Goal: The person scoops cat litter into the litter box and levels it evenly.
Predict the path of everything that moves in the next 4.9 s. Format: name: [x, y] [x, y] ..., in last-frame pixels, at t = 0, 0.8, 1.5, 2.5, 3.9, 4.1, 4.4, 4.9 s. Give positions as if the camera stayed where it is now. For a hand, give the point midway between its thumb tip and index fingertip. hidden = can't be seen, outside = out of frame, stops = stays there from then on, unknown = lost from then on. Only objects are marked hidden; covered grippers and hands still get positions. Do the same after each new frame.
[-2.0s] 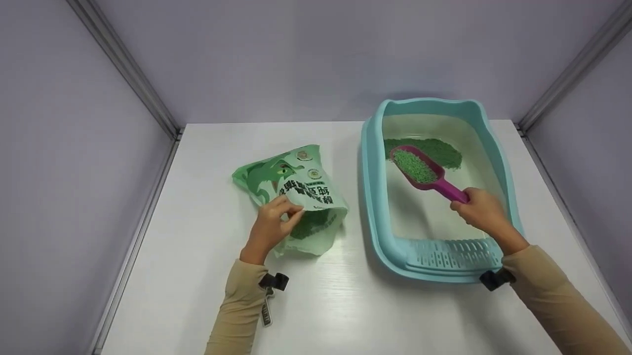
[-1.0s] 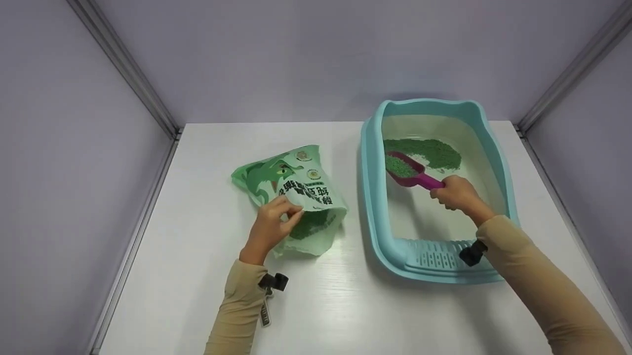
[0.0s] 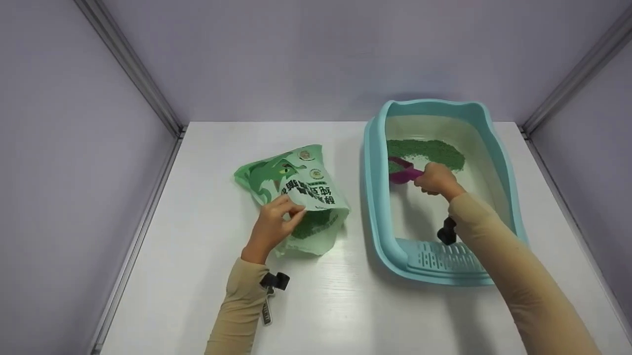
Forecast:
magenta plastic scoop: [402, 173] [404, 178] [410, 174] [446, 168] [444, 178] [451, 181] [477, 184] [461, 186]
right hand: [420, 184] [423, 189] [428, 186] [459, 180] [461, 190] [468, 193] [487, 195] [474, 196]

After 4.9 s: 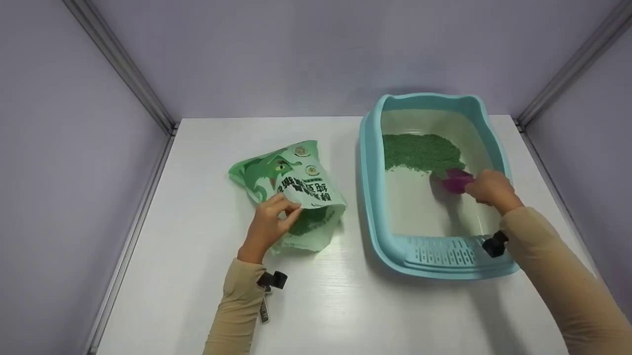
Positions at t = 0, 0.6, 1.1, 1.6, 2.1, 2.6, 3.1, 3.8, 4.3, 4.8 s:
magenta plastic scoop: [457, 180] [432, 173] [424, 172] [425, 180] [429, 181] [426, 183] [429, 180] [431, 178] [422, 183] [397, 203]
right hand: [471, 191] [448, 183] [443, 183] [446, 194] [450, 205] [451, 208] [455, 208] [460, 210] [452, 218] [432, 234]

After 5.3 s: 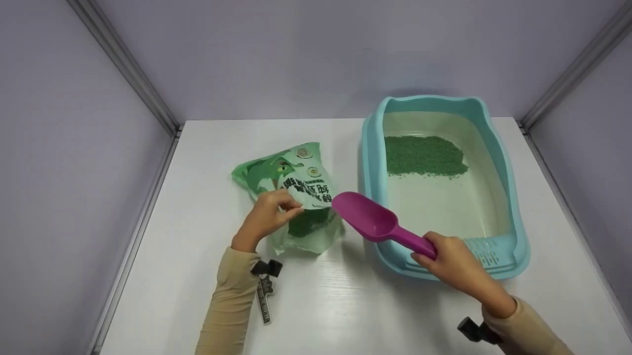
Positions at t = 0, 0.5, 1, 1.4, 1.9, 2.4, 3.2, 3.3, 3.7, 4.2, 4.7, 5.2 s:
magenta plastic scoop: [377, 223] [368, 232] [358, 238] [349, 242] [341, 247] [335, 248] [325, 243] [324, 243] [318, 239] [309, 235] [308, 231] [313, 231]
right hand: [417, 252] [409, 259] [399, 261] [389, 262] [375, 266] [368, 266] [353, 261] [351, 261] [344, 257] [331, 251] [328, 247] [333, 254]

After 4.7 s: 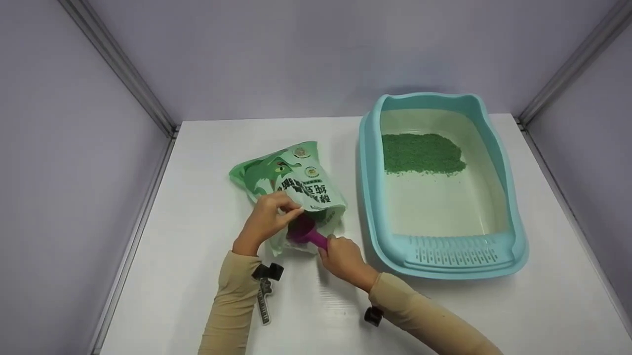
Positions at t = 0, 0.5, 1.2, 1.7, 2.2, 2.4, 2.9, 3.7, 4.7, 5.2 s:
magenta plastic scoop: [306, 231] [311, 231] [314, 234] [317, 234] [319, 236] [321, 238] [325, 242] [331, 244] [342, 246] [353, 241]
right hand: [326, 247] [332, 253] [334, 257] [339, 258] [343, 261] [347, 263] [351, 268] [361, 272] [382, 274] [395, 270]

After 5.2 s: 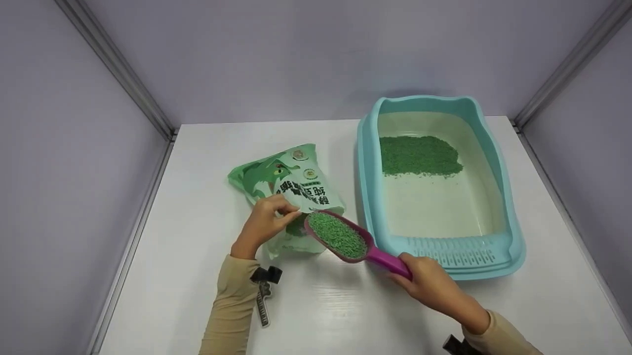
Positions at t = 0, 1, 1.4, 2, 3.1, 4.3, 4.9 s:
magenta plastic scoop: [352, 243] [384, 217] [393, 209] [407, 196] [420, 172] [408, 158] [399, 160]
right hand: [394, 271] [419, 253] [428, 245] [439, 232] [448, 203] [426, 175] [414, 176]

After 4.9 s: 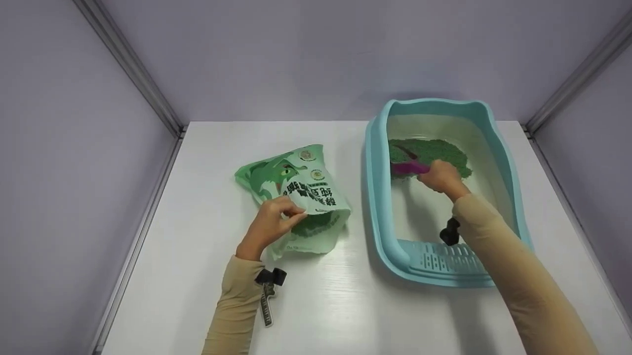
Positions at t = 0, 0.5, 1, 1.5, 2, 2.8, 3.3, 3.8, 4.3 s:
magenta plastic scoop: [407, 164] [406, 173] [416, 170] [450, 174] [478, 177] [423, 180] [417, 179] [463, 188] [483, 178]
right hand: [423, 180] [424, 187] [436, 183] [468, 187] [492, 187] [446, 193] [441, 194] [484, 201] [501, 198]

